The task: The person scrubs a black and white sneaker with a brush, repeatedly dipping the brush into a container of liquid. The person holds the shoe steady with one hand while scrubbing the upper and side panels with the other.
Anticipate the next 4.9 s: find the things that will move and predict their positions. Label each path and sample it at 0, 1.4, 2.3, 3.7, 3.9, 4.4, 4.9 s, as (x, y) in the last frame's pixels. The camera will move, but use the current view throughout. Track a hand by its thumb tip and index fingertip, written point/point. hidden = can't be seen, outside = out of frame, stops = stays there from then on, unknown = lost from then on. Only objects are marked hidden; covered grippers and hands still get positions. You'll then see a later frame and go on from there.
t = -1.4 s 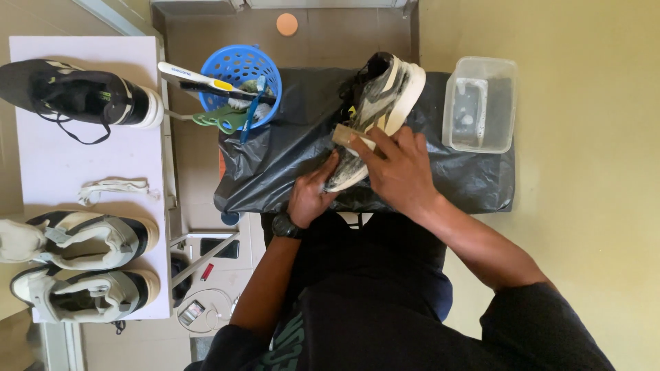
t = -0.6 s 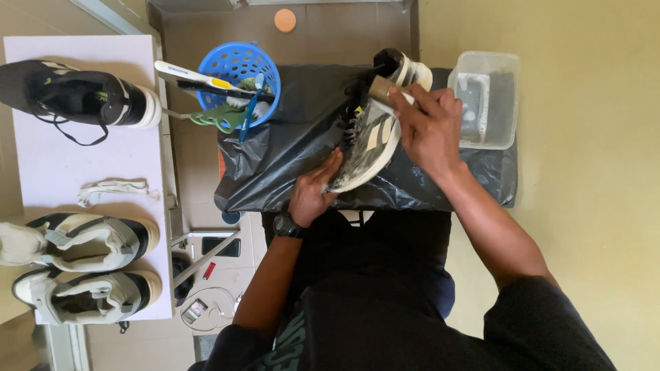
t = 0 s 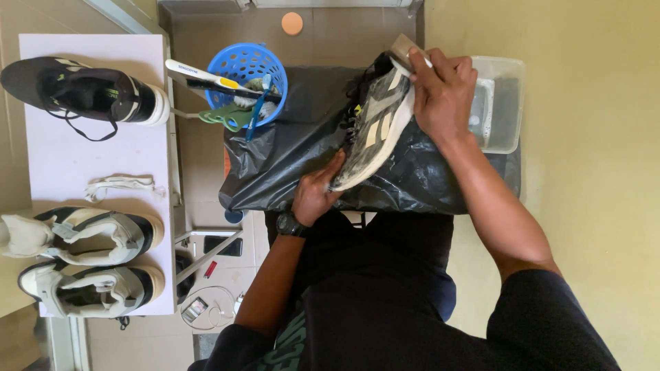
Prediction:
black and white sneaker: (378, 122) (380, 122) (377, 123) (379, 122) (383, 119) (378, 120) (393, 114)
wooden scrub brush: (414, 56) (400, 84) (381, 108) (410, 65) (421, 46) (400, 80) (362, 146)
right hand: (415, 67)/(411, 53) (407, 97)/(399, 84) (393, 118)/(379, 106) (426, 80)/(408, 63) (432, 58)/(421, 42) (404, 93)/(401, 79) (373, 156)/(359, 143)

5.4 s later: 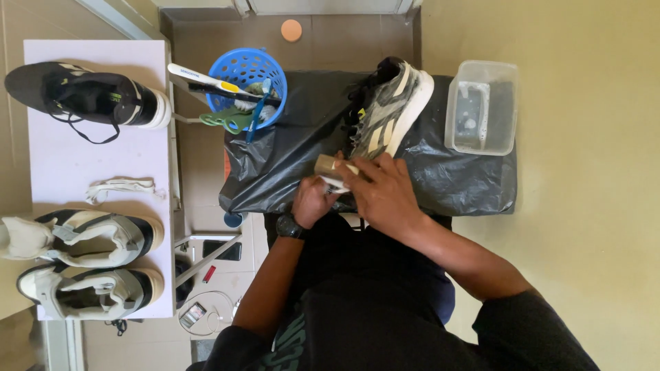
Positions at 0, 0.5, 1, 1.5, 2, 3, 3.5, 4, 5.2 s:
black and white sneaker: (386, 120) (375, 130) (376, 127) (373, 133) (375, 127) (388, 122) (377, 125) (383, 124) (389, 121)
wooden scrub brush: (337, 169) (380, 96) (386, 82) (369, 110) (381, 83) (352, 159) (406, 78) (432, 49) (350, 160)
left hand: (347, 191)/(335, 183) (345, 184)/(344, 156) (346, 185)/(341, 156) (345, 186)/(341, 157) (349, 186)/(339, 155) (346, 185)/(342, 168) (348, 186)/(341, 155) (348, 188)/(341, 157) (343, 188)/(341, 166)
right hand: (346, 181)/(338, 171) (395, 100)/(379, 95) (415, 94)/(387, 77) (392, 122)/(370, 107) (419, 95)/(381, 80) (361, 173)/(349, 160) (417, 87)/(404, 74) (437, 58)/(434, 37) (366, 171)/(348, 157)

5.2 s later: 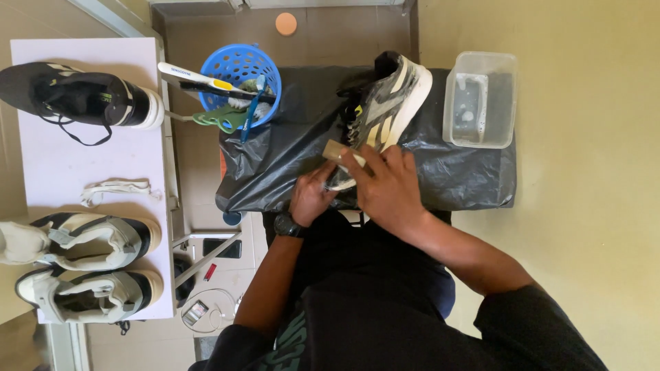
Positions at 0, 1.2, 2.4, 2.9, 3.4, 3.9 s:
black and white sneaker: (386, 115) (374, 120) (380, 112) (381, 108) (373, 117) (373, 119)
wooden scrub brush: (345, 157) (398, 61) (317, 177) (380, 118) (405, 54) (398, 68)
left hand: (341, 184)/(338, 162) (343, 184)/(337, 153) (332, 163)/(326, 154) (346, 182)/(343, 151) (343, 182)/(335, 150) (344, 181)/(337, 151)
right hand: (363, 168)/(343, 154) (412, 71)/(399, 59) (326, 190)/(316, 175) (386, 131)/(380, 118) (409, 67)/(403, 51) (407, 80)/(402, 64)

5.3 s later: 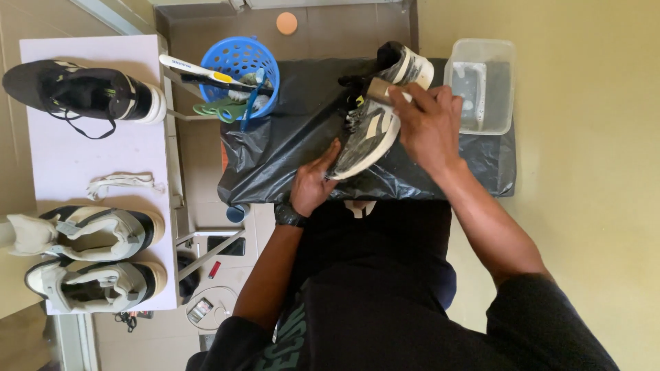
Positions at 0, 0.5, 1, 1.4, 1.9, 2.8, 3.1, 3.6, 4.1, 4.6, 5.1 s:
black and white sneaker: (375, 114) (376, 112) (386, 108) (386, 104) (378, 112) (383, 107) stops
wooden scrub brush: (390, 94) (399, 66) (356, 147) (353, 142) (402, 59) (328, 177) (330, 183) (373, 162) (343, 188) (393, 152) (341, 195)
right hand: (396, 104)/(388, 92) (408, 77)/(400, 64) (364, 160)/(356, 147) (362, 158)/(355, 142) (413, 69)/(402, 57) (337, 188)/(324, 176) (336, 194)/(329, 184) (369, 174)/(373, 162) (344, 197)/(343, 186) (388, 163)/(399, 150) (343, 201)/(338, 191)

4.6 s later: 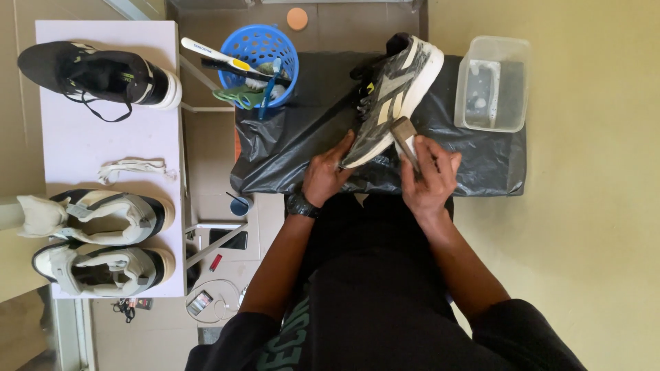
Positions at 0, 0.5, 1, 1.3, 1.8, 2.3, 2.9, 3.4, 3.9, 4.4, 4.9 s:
wooden scrub brush: (408, 141) (354, 183) (408, 152) (365, 179) (382, 169) (386, 166) (362, 177) (411, 139) (353, 182) (414, 134) (358, 176)
right hand: (403, 152)/(415, 139) (356, 190)/(352, 179) (402, 163)/(412, 145) (364, 186)/(365, 175) (380, 176)/(383, 164) (385, 172)/(388, 161) (363, 182)/(363, 173) (406, 150)/(414, 135) (354, 190)/(352, 182) (411, 146)/(420, 127) (362, 183)/(353, 177)

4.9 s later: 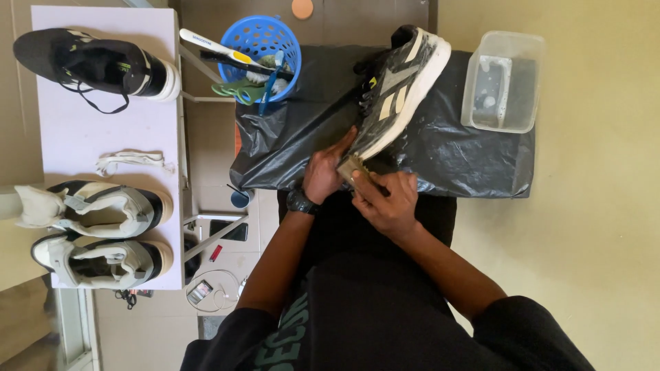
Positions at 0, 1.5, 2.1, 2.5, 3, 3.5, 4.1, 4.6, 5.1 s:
black and white sneaker: (399, 91) (399, 90) (397, 92) (393, 99) (394, 97) (388, 98) (401, 90) (388, 99) (390, 95)
wooden scrub brush: (359, 175) (379, 163) (376, 163) (429, 95) (451, 34) (414, 91) (369, 142) (422, 53) (431, 21)
right hand: (363, 182)/(354, 176) (379, 168)/(377, 159) (376, 174)/(380, 164) (430, 112)/(437, 88) (447, 50)/(458, 19) (412, 110)/(420, 82) (372, 155)/(367, 139) (421, 66)/(423, 42) (433, 39)/(436, 6)

